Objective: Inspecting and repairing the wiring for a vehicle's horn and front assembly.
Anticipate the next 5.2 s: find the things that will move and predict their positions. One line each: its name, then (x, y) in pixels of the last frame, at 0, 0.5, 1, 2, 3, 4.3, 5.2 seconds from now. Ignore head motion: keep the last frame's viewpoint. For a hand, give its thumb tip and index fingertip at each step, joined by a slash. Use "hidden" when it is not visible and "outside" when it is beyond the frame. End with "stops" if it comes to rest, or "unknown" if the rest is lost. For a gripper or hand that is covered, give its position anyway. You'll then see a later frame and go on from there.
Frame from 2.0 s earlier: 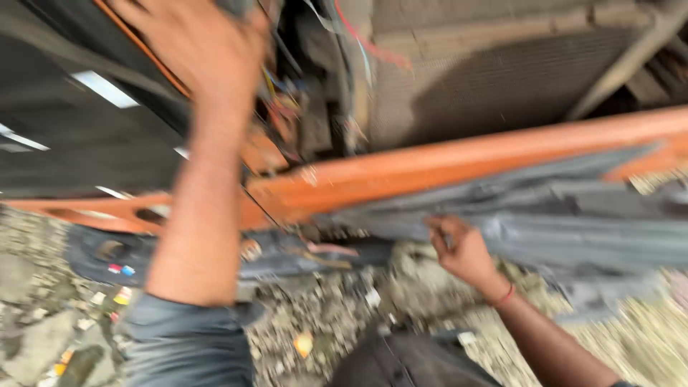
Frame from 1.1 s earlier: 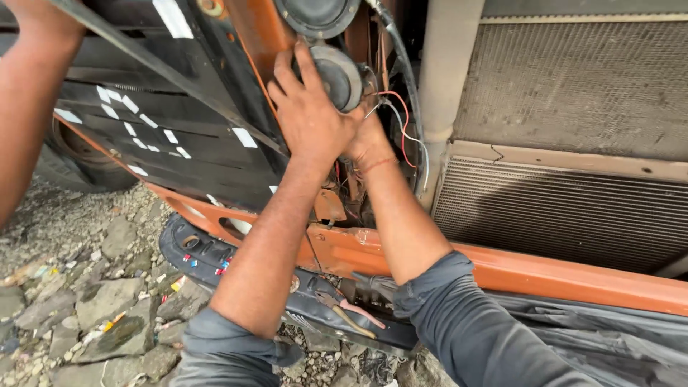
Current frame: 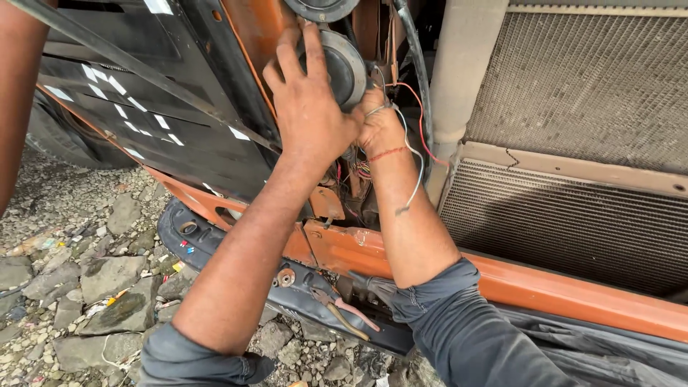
left hand: (364, 101)/(301, 21) (363, 100)/(301, 26) (360, 103)/(301, 28) (356, 109)/(301, 33) (352, 106)/(304, 26) (353, 108)/(305, 24) (346, 106)/(291, 23)
right hand: (369, 56)/(330, 62) (366, 76)/(347, 71) (372, 74)/(350, 70) (373, 66)/(346, 66) (376, 61)/(349, 61) (369, 60)/(342, 62) (362, 56)/(336, 57)

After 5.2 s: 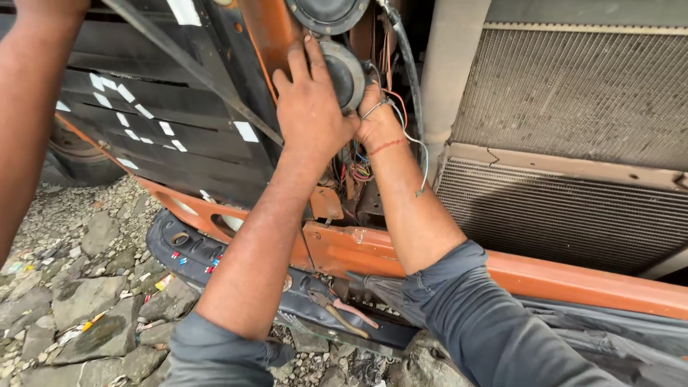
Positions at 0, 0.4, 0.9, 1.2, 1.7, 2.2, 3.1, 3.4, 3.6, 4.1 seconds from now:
left hand: (349, 115)/(303, 36) (345, 116)/(302, 34) (348, 115)/(312, 35) (348, 112)/(313, 33) (350, 113)/(316, 36) (354, 118)/(314, 38) stops
right hand: (358, 70)/(334, 70) (358, 68)/(336, 70) (364, 68)/(335, 72) (361, 72)/(336, 75) (372, 69)/(340, 71) (369, 68)/(340, 77) (366, 74)/(341, 74) (367, 70)/(346, 76) (370, 76)/(351, 81) (364, 69)/(344, 74)

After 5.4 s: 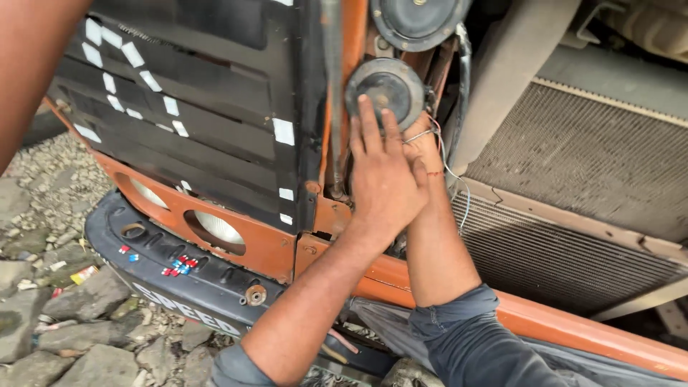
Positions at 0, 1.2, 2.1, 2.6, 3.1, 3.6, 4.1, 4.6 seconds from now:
small grey disc horn: (384, 95) (353, 106) (363, 86) (387, 101) (392, 95) (391, 90) (400, 115) (409, 83)
left hand: (415, 159)/(384, 111) (438, 35)/outside (450, 17)/outside (419, 133)/(363, 77) (422, 131)/(371, 71) (423, 130)/(371, 66) (456, 50)/outside (465, 83)/outside
right hand: (403, 108)/(390, 102) (372, 119)/(362, 87) (388, 107)/(373, 91) (397, 107)/(385, 91) (403, 95)/(390, 86) (402, 88)/(387, 86) (395, 86)/(375, 91) (421, 83)/(392, 78)

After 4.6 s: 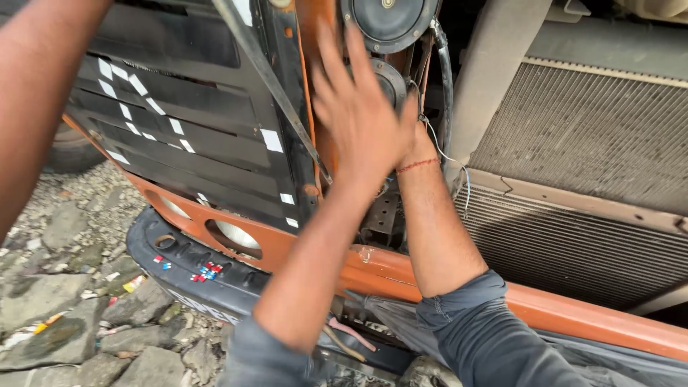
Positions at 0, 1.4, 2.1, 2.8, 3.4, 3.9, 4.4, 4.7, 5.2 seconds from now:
small grey disc horn: (384, 88) (361, 89) (365, 91) (395, 190) (314, 283) (327, 282) (326, 275) stops
left hand: (418, 86)/(335, 17) (406, 108)/(347, 46) (408, 115)/(354, 50) (419, 207)/(375, 159) (306, 309)/(292, 263) (314, 282)/(305, 271) (319, 269)/(318, 264) (269, 274)/(271, 273) (272, 301)/(268, 287)
right hand: (395, 87)/(367, 85) (388, 85)/(366, 76) (391, 94)/(371, 83) (398, 129)/(389, 133) (339, 277)/(336, 274) (361, 283)/(359, 279) (396, 349)/(393, 340) (312, 320)/(313, 317) (277, 281)/(275, 278)

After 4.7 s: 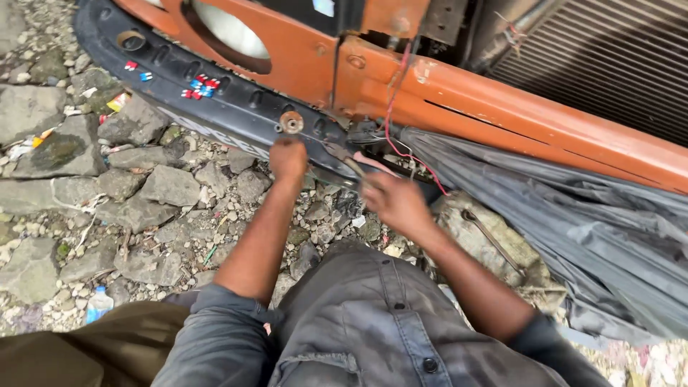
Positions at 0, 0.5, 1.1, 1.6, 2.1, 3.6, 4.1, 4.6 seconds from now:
metal wrench: (492, 241) (492, 241) (492, 241) (492, 241) (542, 215) outside outside outside
left hand: (301, 139)/(303, 138) (308, 168)/(301, 153) (312, 176)/(302, 152) (369, 207)/(373, 206) (501, 76)/(496, 53) unknown
right hand: (365, 193)/(365, 189) (311, 147)/(308, 143) (350, 201)/(348, 195) (492, 265)/(491, 263) (552, 237)/(545, 220) outside outside outside

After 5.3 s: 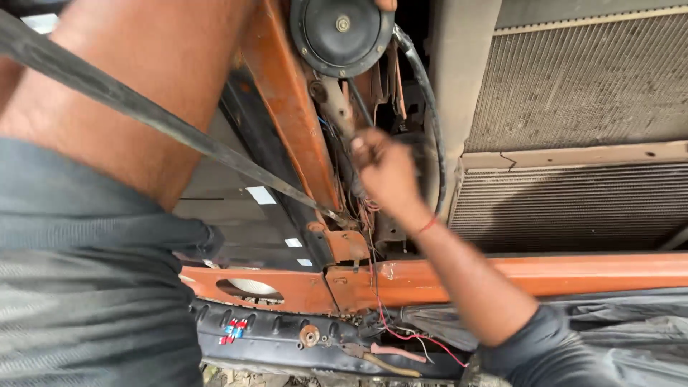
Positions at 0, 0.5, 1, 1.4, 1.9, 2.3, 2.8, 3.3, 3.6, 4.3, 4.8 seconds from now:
metal wrench: (353, 140) (389, 123) (376, 138) (302, 97) (302, 93) (315, 94) (327, 104) (314, 100) (325, 99) (292, 117) (302, 121)
right hand: (360, 136)/(357, 138) (396, 127)/(394, 129) (385, 147)/(380, 153) (304, 102)/(305, 105) (306, 96)/(306, 95) (318, 97)/(318, 94) (311, 61)/(277, 47) (283, 75)/(267, 78) (287, 75)/(278, 74) (289, 79)/(268, 71) (284, 78)/(262, 70)

